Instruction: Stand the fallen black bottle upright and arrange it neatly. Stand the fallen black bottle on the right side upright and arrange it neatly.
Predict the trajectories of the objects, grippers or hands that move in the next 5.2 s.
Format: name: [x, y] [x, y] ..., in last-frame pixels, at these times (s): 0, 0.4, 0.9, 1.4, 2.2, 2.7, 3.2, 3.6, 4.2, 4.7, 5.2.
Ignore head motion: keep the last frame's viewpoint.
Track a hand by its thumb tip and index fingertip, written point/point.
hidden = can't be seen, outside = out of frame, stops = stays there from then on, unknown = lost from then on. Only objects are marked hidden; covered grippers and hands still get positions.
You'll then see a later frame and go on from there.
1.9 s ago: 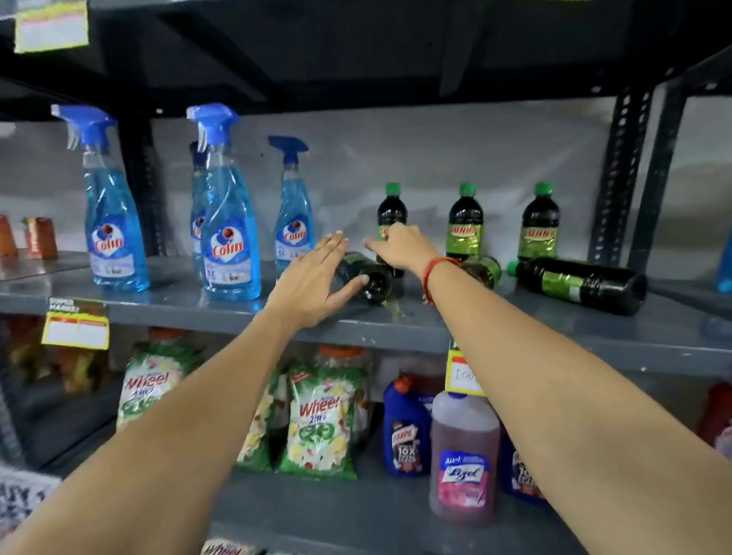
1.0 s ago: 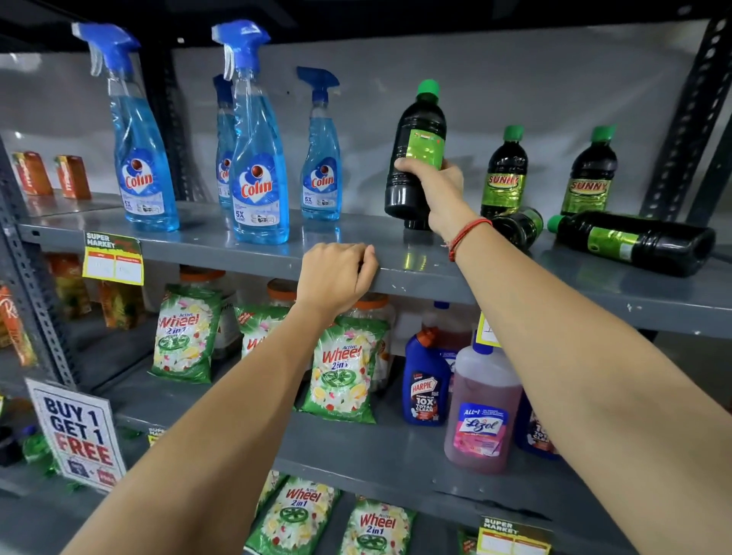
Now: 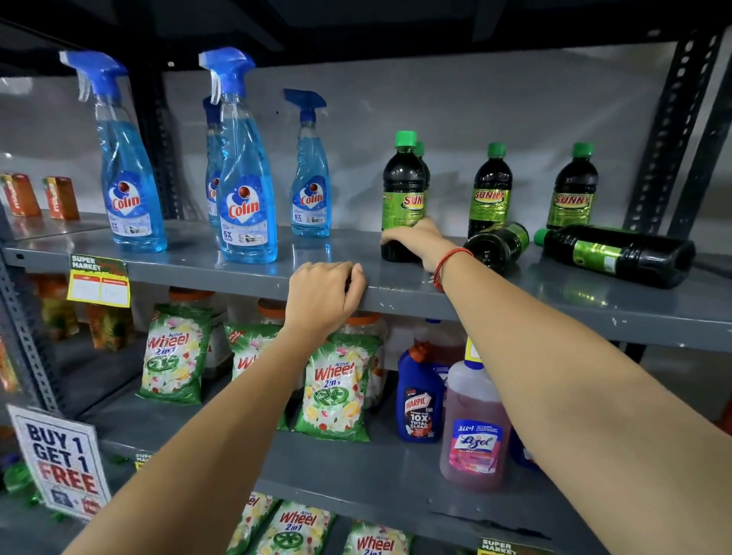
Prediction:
black Sunny bottle with green cap: [498, 245] [498, 245] [498, 245] [498, 245] [498, 245] [510, 251] [535, 179] [519, 203] stops
left hand: [354, 262]/[345, 288] [354, 263]/[346, 284] [352, 263]/[346, 286] [349, 262]/[341, 292] [475, 261]/[470, 243] [464, 278]/[451, 299] [463, 277]/[454, 293] stops
right hand: [374, 242]/[392, 229] [373, 230]/[396, 224] [375, 236]/[404, 223] [358, 251]/[373, 236] [485, 208]/[515, 223] [490, 228]/[500, 239] [505, 195]/[523, 189] [488, 229]/[527, 203] [480, 251]/[497, 231] [473, 245]/[506, 231] [479, 248]/[504, 231]

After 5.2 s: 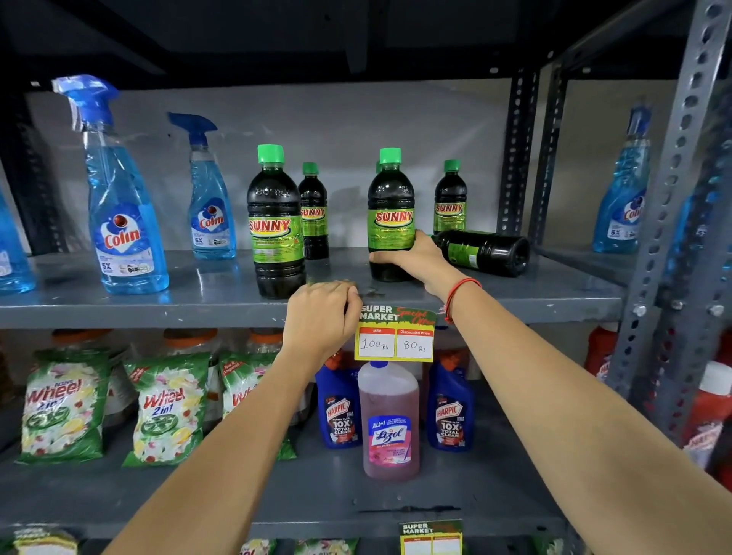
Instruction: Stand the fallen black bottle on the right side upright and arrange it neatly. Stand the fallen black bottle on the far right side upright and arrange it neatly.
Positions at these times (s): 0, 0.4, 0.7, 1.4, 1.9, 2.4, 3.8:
black Sunny bottle with green cap: [480, 252] [480, 252] [480, 252] [480, 253] [489, 221] [496, 212] [491, 215]
left hand: [349, 286]/[348, 298] [349, 286]/[345, 306] [350, 285]/[345, 308] [492, 273]/[470, 292] [488, 279]/[476, 306] [505, 280]/[472, 300] [509, 284]/[474, 297]
right hand: [364, 257]/[389, 240] [365, 268]/[384, 246] [368, 267]/[384, 244] [465, 251]/[483, 236] [479, 215]/[498, 230] [470, 232]/[501, 212] [478, 250]/[489, 236]

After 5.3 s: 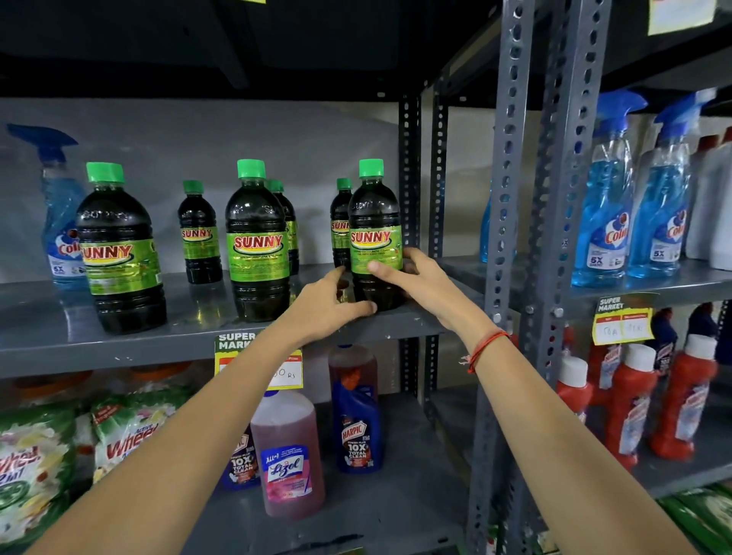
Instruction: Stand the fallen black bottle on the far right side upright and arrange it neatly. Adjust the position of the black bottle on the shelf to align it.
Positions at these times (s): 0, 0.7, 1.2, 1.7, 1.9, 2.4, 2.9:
left hand: [379, 303]/[347, 262] [381, 308]/[374, 280] [304, 268]/[309, 257] [261, 311]/[246, 267] [259, 315]/[256, 276] [267, 312]/[262, 277] [73, 270]/[61, 250]
right hand: [368, 262]/[381, 249] [378, 283]/[378, 263] [406, 240]/[415, 230] [250, 288]/[289, 246] [244, 291]/[288, 253] [266, 289]/[285, 255] [185, 284]/[196, 258]

